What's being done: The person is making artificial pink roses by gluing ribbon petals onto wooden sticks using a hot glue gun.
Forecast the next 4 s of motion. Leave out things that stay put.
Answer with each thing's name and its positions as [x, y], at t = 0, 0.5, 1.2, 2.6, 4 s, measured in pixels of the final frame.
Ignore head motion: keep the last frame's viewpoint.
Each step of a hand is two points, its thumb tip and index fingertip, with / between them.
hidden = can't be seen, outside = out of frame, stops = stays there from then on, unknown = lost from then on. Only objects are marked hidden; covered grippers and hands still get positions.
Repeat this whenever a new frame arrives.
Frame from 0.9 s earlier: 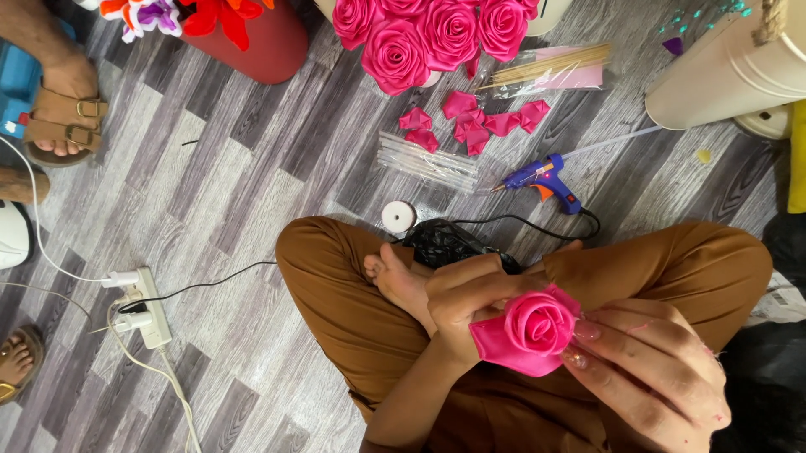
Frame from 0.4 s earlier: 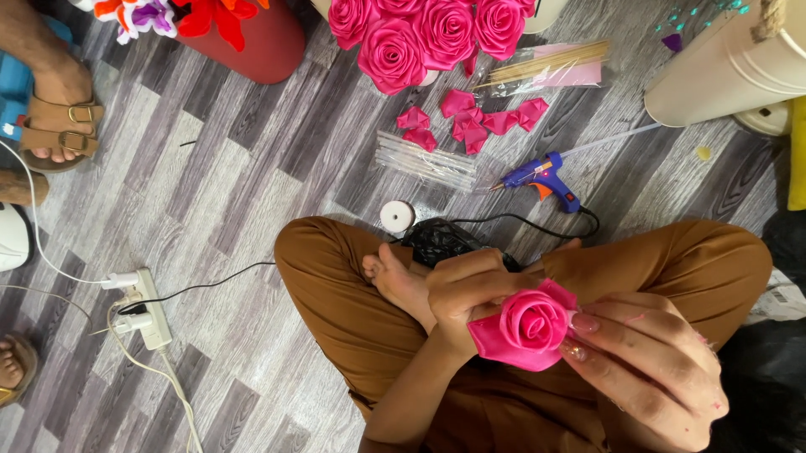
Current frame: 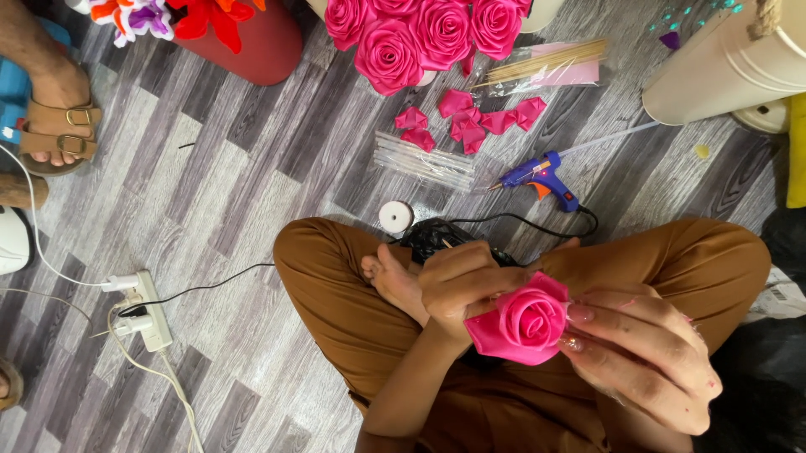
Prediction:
pink ribbon rose on a wooden stick: [523, 322] [520, 323] [509, 301] [492, 290] [479, 306]
left hand: [523, 280]/[528, 275] [509, 296]/[521, 278] [451, 239]/[453, 255] [471, 268]/[440, 256] [464, 302]/[480, 274]
right hand: [569, 352]/[576, 334] [563, 346]/[576, 336] [539, 276]/[517, 257] [524, 263]/[493, 264] [507, 332]/[483, 314]

